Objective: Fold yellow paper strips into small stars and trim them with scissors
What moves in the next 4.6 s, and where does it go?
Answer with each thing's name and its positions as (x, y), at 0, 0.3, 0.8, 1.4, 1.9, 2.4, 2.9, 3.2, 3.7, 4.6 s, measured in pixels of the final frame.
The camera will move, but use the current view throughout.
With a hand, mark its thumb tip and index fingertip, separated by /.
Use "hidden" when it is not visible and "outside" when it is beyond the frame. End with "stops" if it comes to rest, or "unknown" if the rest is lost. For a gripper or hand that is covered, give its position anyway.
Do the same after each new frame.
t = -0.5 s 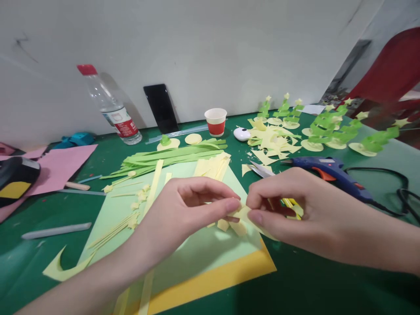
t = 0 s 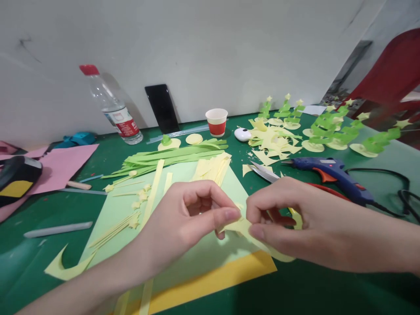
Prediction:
pale yellow paper strip: (241, 226) (242, 215) (246, 221) (246, 223) (239, 208) (243, 215) (254, 226) (258, 234) (247, 214) (244, 219)
left hand: (239, 214)/(236, 229) (241, 201)/(236, 198) (248, 220)/(247, 240) (245, 223)/(237, 244) (243, 207)/(240, 225) (246, 213)/(249, 218) (256, 230)/(258, 207) (250, 213)/(250, 232) (243, 211)/(232, 248) (236, 205)/(230, 251)
right hand: (251, 229)/(277, 245) (250, 216)/(271, 238) (240, 212)/(251, 237) (236, 240)/(255, 232) (232, 210)/(249, 218) (235, 216)/(274, 236) (246, 241)/(284, 262) (253, 249)/(285, 270) (241, 199)/(280, 246) (233, 237)/(257, 246)

